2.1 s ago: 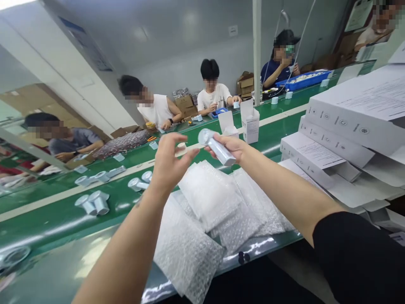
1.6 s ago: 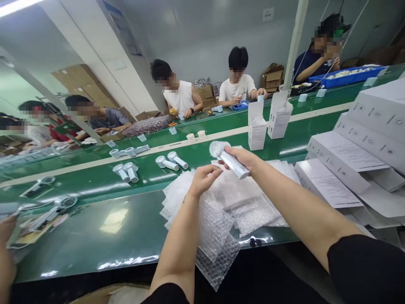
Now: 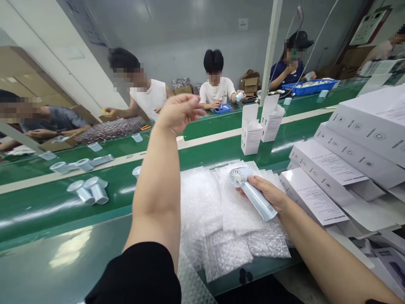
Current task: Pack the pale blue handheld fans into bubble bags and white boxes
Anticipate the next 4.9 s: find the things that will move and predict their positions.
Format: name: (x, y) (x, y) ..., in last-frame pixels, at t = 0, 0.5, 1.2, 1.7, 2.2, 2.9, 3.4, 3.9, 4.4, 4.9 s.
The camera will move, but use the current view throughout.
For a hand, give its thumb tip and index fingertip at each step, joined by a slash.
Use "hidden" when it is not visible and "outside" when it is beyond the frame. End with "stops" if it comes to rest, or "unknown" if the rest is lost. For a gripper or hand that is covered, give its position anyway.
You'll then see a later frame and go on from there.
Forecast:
pale blue handheld fan: (252, 193) (251, 191) (239, 189) (236, 194) (271, 178) outside (288, 264) (289, 254) (271, 222) (283, 295)
pale blue handheld fan: (153, 249) (153, 249) (126, 240) (190, 200) (187, 211) stops
bubble bag: (193, 283) (193, 283) (193, 283) outside outside outside (229, 254) (190, 220) (203, 198) (218, 260)
left hand: (196, 100)/(198, 102) outside/(137, 266) (122, 264)/(125, 247) (190, 210)/(189, 192) outside outside outside (173, 237)/(163, 232) (228, 245)/(233, 229) (235, 264)/(235, 259)
right hand: (245, 178)/(244, 181) (245, 179)/(242, 180) (233, 179)/(234, 180) (230, 182)/(231, 183) (272, 162)/(260, 166) outside (278, 231)/(267, 238) (290, 235)/(265, 224) (269, 199)/(253, 212) (279, 299)/(253, 266)

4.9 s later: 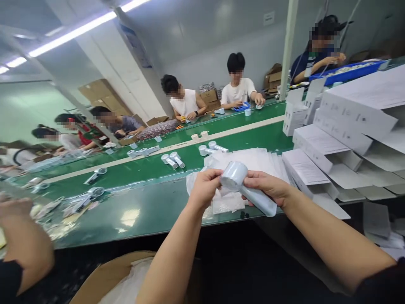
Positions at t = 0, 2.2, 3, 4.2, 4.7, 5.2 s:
pale blue handheld fan: (247, 187) (230, 119) (220, 126) (267, 128) (263, 134) hidden
bubble bag: (225, 198) (228, 115) (219, 124) (268, 129) (268, 130) hidden
white box: (307, 175) (307, 175) (280, 149) hidden (250, 156) (260, 140)
left hand: (226, 176)/(227, 177) (229, 115)/(223, 108) (219, 129)/(210, 122) (264, 127)/(273, 125) (274, 207)/(274, 200) (223, 159)/(226, 163)
right hand: (241, 182)/(236, 181) (241, 77)/(248, 91) (300, 157)/(299, 156) unknown

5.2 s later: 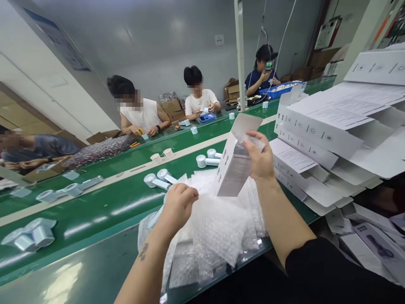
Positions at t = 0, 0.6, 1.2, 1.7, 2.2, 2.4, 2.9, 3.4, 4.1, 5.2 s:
pale blue handheld fan: (215, 155) (215, 155) (217, 149) (221, 162) (223, 184) (226, 185) (226, 185) (225, 184) (255, 174) (289, 187)
pale blue handheld fan: (208, 161) (208, 161) (210, 156) (212, 173) (214, 194) (218, 202) stops
pale blue handheld fan: (167, 177) (167, 177) (167, 177) (167, 177) (186, 173) (176, 169) (104, 271) (120, 280) stops
pale blue handheld fan: (156, 182) (156, 182) (156, 182) (156, 182) (164, 171) (170, 173) (77, 259) (102, 283) stops
bubble bag: hidden hidden hidden hidden hidden hidden hidden hidden (224, 227) (165, 221)
white box: (235, 160) (236, 127) (254, 126) stops
left hand: (196, 197)/(200, 201) (226, 208)/(220, 194) (228, 217)/(223, 193) (200, 204)/(210, 200) (176, 179)/(189, 172) (164, 175)/(173, 167) (84, 274)/(121, 263) (159, 224)/(173, 217) (227, 220)/(228, 223) (144, 225)/(143, 224)
right hand: (244, 139)/(246, 135) (232, 117)/(235, 114) (217, 162)/(222, 157) (226, 181)/(230, 175) (235, 198)/(228, 191) (250, 200)/(242, 197) (279, 189)/(271, 185) (247, 184)/(243, 183) (258, 171)/(253, 178) (294, 196)/(283, 187)

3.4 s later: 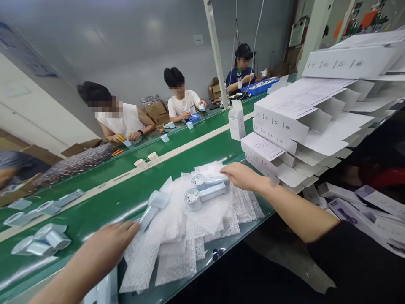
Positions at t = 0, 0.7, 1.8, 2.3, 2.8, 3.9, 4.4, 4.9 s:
pale blue handheld fan: (209, 181) (234, 168) (259, 176) (237, 231) (256, 232) (271, 214) (197, 224) (105, 126)
bubble bag: hidden (207, 221) (145, 222) (222, 261) (232, 215) (287, 228) (195, 232) (64, 120)
white box: hidden (294, 115) (294, 115) (294, 115) (294, 115) (294, 115) (284, 123) (202, 138)
left hand: (142, 228)/(158, 219) (210, 214)/(212, 217) (122, 228)/(121, 228) (211, 234)/(213, 230) (222, 247)/(235, 238) (244, 211)/(238, 194) (166, 206)/(162, 208) outside
right hand: (226, 179)/(222, 178) (232, 165)/(229, 172) (258, 182)/(252, 176) (246, 248)/(220, 225) (256, 245)/(243, 212) (302, 191)/(323, 189) (284, 132)/(281, 138) (195, 128)/(194, 130)

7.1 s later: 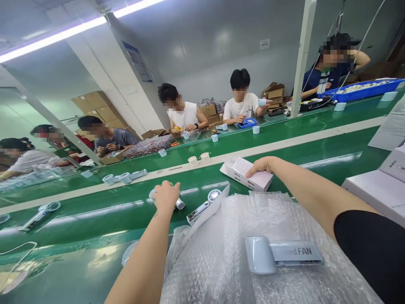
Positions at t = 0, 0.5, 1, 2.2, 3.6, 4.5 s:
pale blue handheld fan: (204, 207) (204, 207) (204, 209) (252, 225) (225, 237) (227, 178)
pair of pale blue handheld fans: (168, 198) (145, 197) (93, 296) outside stops
bubble bag: hidden hidden (216, 238) (225, 249) (208, 252) (217, 169)
white box: (247, 174) (251, 156) (369, 194) stops
left hand: (183, 185)/(177, 189) (152, 198)/(150, 201) (108, 288)/(99, 292) (217, 228)/(213, 232) (201, 227)/(207, 230) (232, 176)/(208, 146)
right hand: (245, 180)/(247, 178) (253, 174)/(254, 157) (211, 207)/(205, 198) (263, 285)/(266, 185) (205, 230)/(213, 229) (256, 97)/(236, 125)

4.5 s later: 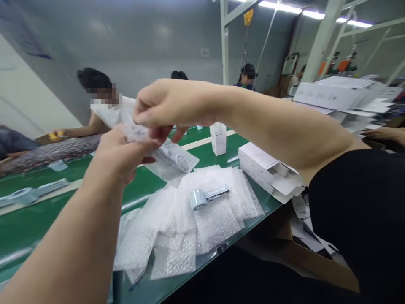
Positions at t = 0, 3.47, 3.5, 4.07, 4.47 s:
pale blue handheld fan: hidden (50, 272) (49, 272) (148, 286) (161, 250)
bubble bag: hidden (132, 248) (132, 248) (141, 238) (139, 227)
right hand: (169, 104)/(162, 117) (101, 218)/(114, 222) (94, 223)/(106, 230) (148, 260)/(144, 257) (153, 238)/(156, 231)

